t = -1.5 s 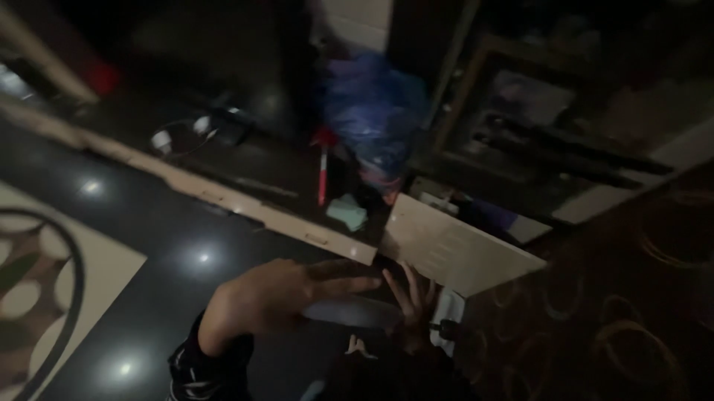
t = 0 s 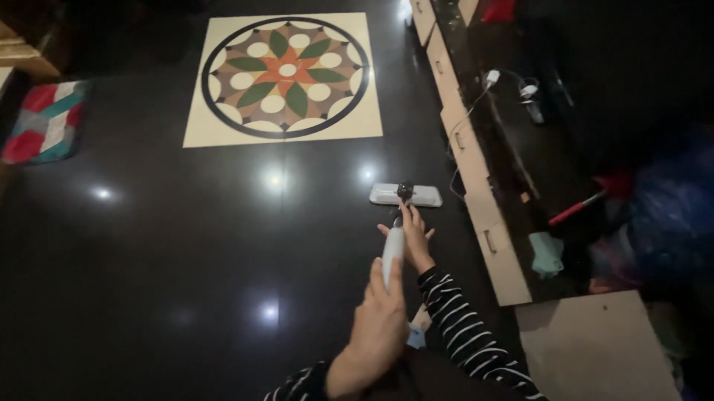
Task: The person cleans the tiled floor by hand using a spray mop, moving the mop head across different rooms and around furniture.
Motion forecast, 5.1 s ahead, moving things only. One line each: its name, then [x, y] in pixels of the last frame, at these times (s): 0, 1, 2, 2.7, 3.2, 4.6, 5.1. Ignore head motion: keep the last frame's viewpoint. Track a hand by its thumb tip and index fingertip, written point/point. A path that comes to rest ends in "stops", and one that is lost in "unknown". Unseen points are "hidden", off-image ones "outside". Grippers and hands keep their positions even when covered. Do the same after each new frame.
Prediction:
white spray mop: [398, 221] [487, 100] [470, 15] outside outside outside outside
left hand: [400, 308]/[390, 255] [480, 171]/[495, 138] [474, 70]/[477, 44] [488, 22]/outside outside outside outside
right hand: [379, 230]/[404, 201] [501, 205]/[500, 181] [514, 92]/[513, 79] [533, 26]/[528, 14] [511, 9]/outside outside outside

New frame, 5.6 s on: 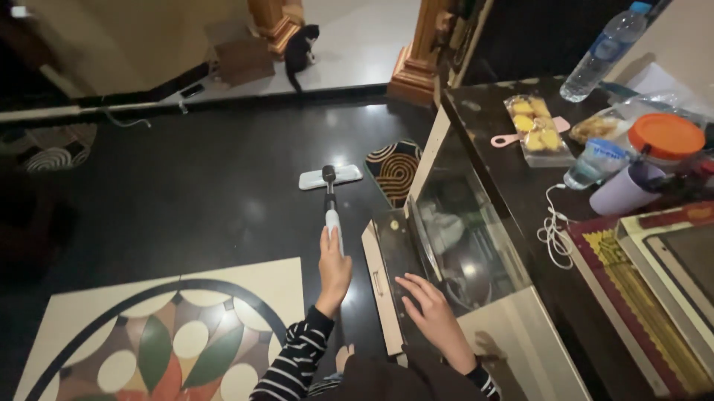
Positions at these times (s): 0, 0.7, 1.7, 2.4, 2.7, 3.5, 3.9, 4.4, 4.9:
white spray mop: [330, 203] [323, 135] [323, 258] outside outside hidden hidden hidden outside
left hand: [344, 257]/[335, 227] [337, 174]/[333, 150] [328, 354]/[320, 315] outside outside unknown
right hand: [406, 301]/[401, 280] [357, 191]/[355, 168] [387, 360]/[380, 332] outside outside outside outside outside outside

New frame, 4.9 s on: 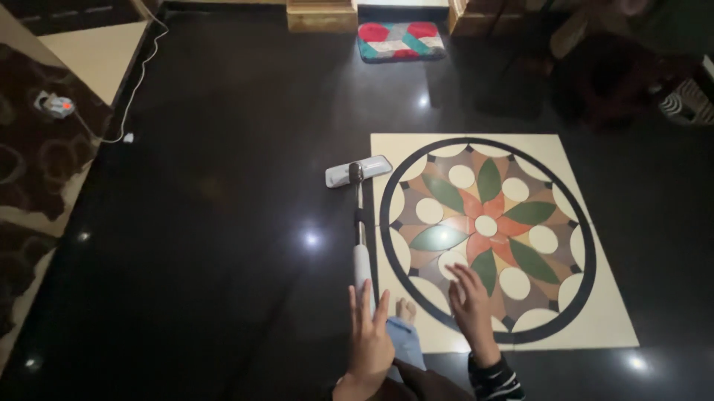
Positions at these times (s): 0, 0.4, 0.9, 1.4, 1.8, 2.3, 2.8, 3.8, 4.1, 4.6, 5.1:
white spray mop: [359, 218] [396, 166] [404, 114] [381, 36] [363, 5] outside outside outside outside outside outside
left hand: [380, 323]/[387, 291] [430, 257]/[431, 224] [435, 192]/[436, 158] [405, 95]/[408, 60] [387, 60]/[384, 32] [357, 3]/outside outside outside outside outside outside
right hand: [450, 283]/[447, 267] [464, 241]/[456, 227] [463, 180]/[455, 169] [424, 84]/[418, 74] [399, 54]/[394, 44] outside outside outside outside outside outside

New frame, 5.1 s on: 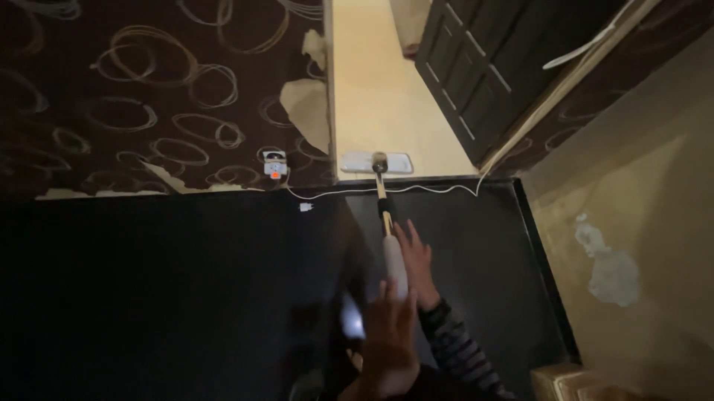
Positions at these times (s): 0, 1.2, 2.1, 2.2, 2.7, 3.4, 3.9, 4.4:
white spray mop: [384, 208] [431, 78] outside outside outside outside outside outside
left hand: [406, 316]/[407, 290] [443, 165]/[451, 129] [469, 62]/[473, 31] [471, 58]/[474, 28] [461, 31]/[462, 3] outside outside outside
right hand: [394, 253]/[398, 225] [468, 158]/[466, 137] [499, 53]/[495, 41] [495, 53]/[490, 42] [477, 45]/[472, 35] outside outside outside

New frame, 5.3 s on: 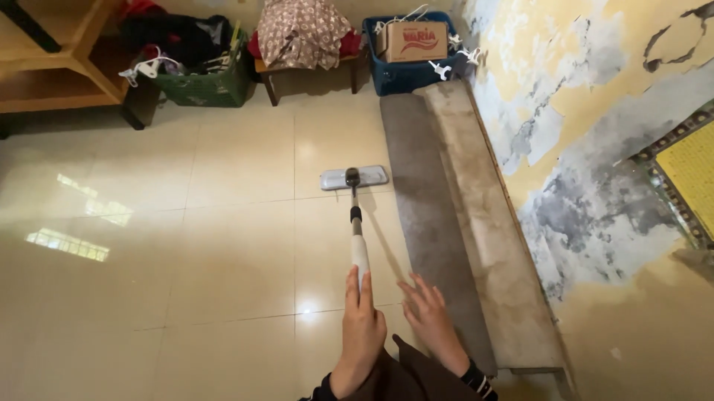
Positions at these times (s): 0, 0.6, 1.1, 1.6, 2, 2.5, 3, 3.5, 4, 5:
white spray mop: [356, 215] [341, 136] [350, 75] [359, 57] [362, 32] outside outside [406, 6] [444, 15] [452, 19]
left hand: [369, 309]/[366, 271] [356, 217]/[350, 183] [363, 145]/[360, 113] [372, 125]/[369, 96] [372, 97]/[372, 70] outside [368, 11]/outside [444, 19]/outside [504, 10]/outside outside
right hand: [404, 304]/[401, 281] [382, 223]/[377, 206] [387, 146]/[384, 131] [390, 128]/[387, 113] [399, 112]/[394, 100] [407, 54]/[401, 44] [405, 9]/[393, 4] [409, 44]/[388, 29] [431, 63]/[420, 59] [427, 67]/[426, 58]

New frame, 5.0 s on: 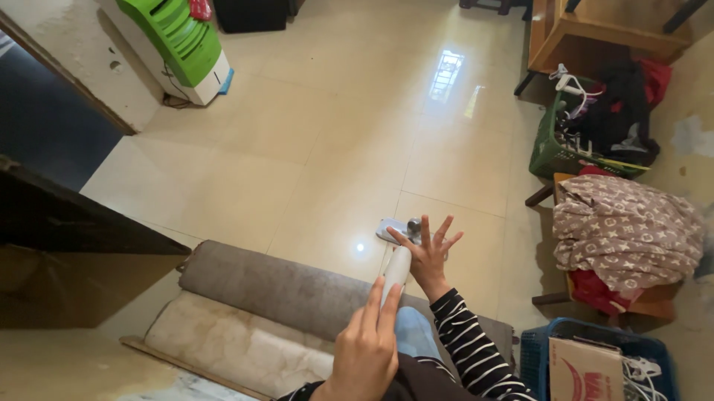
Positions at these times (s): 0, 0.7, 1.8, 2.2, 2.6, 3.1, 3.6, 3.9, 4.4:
white spray mop: [405, 245] [492, 177] [513, 136] [504, 76] [503, 45] [513, 25] outside outside outside
left hand: [384, 330]/[392, 285] [490, 261]/[497, 224] [518, 212]/[520, 184] [512, 132]/[520, 109] [504, 105]/[511, 88] [528, 67]/[533, 51] [546, 29]/[550, 15] [538, 22]/[541, 8] outside
right hand: [394, 244]/[390, 227] [480, 244]/[486, 214] [518, 221]/[518, 194] [504, 151]/[502, 135] [498, 124]/[501, 110] [516, 92]/[518, 86] [532, 54]/[530, 48] [528, 42]/[528, 37] outside

